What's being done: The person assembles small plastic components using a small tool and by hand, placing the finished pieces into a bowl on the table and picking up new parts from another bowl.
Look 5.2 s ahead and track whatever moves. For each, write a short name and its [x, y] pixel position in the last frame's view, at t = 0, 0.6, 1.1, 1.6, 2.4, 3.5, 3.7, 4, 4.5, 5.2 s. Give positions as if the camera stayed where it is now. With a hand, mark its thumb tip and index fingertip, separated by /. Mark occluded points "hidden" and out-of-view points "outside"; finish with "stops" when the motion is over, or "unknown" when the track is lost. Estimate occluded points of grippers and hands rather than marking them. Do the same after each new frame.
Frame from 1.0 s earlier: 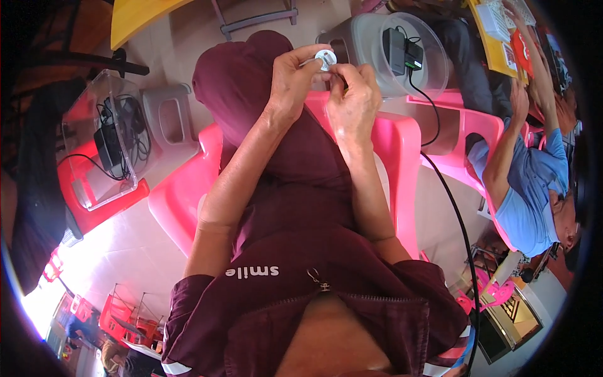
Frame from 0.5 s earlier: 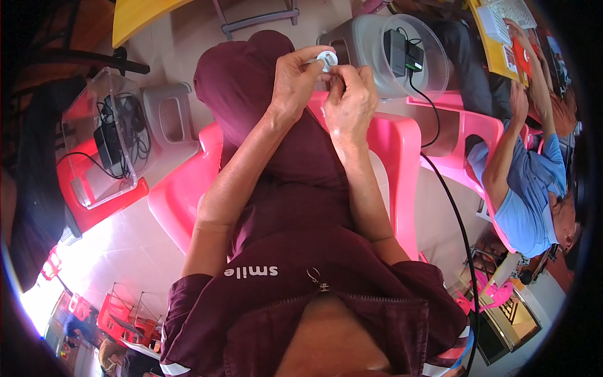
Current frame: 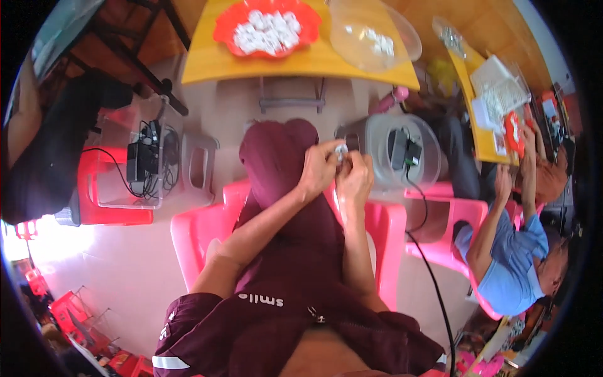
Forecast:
round white plastic component: [341, 151] [253, 14] hidden hidden hidden hidden hidden hidden hidden hidden
round white plastic component: hidden hidden hidden hidden [283, 18] [389, 63] [388, 70] [358, 136] [357, 151] [351, 146]
small yellow-handled tool: hidden hidden hidden hidden hidden hidden hidden [351, 188] [361, 180] [375, 169]
left hand: [334, 152]/[339, 141] [254, 15]/[251, 3] outside [263, 39]/[263, 31] [271, 19]/[278, 14] [375, 56]/[382, 52] [376, 67]/[382, 61] [352, 130]/[356, 126] [346, 150]/[351, 145] [343, 141]/[352, 137]
right hand: [346, 161]/[346, 157] [305, 175]/[303, 163] [310, 174]/[308, 161] [314, 175]/[311, 163] [311, 173]/[308, 163] [307, 175]/[306, 163] [313, 172]/[311, 162] [350, 155]/[363, 140] [344, 154]/[359, 142] [358, 154]/[369, 139]

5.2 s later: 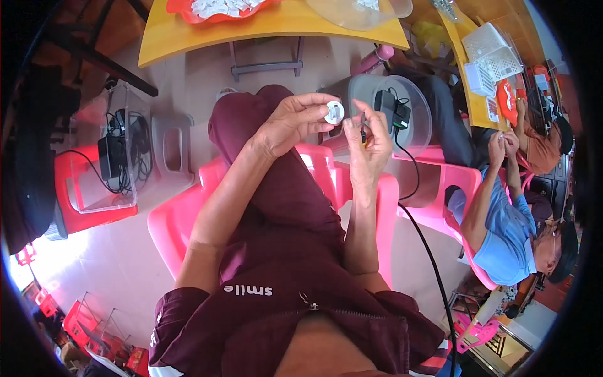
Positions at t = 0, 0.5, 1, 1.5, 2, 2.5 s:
round white plastic component: [334, 112] [338, 109] [336, 106] [338, 106] [332, 98] [329, 98]
small yellow-handled tool: [364, 138] [346, 152] [340, 157] [339, 155] [338, 153] [347, 127]
left hand: [325, 107]/[335, 101] [338, 119]/[333, 89] [337, 116]/[331, 93] [334, 119]/[338, 92] [326, 103]/[330, 84] [319, 95]/[330, 86]
right hand: [342, 122]/[354, 103] [345, 121]/[347, 109] [336, 116]/[344, 101] [335, 113]/[343, 101] [338, 108]/[340, 99] [336, 119]/[340, 101]

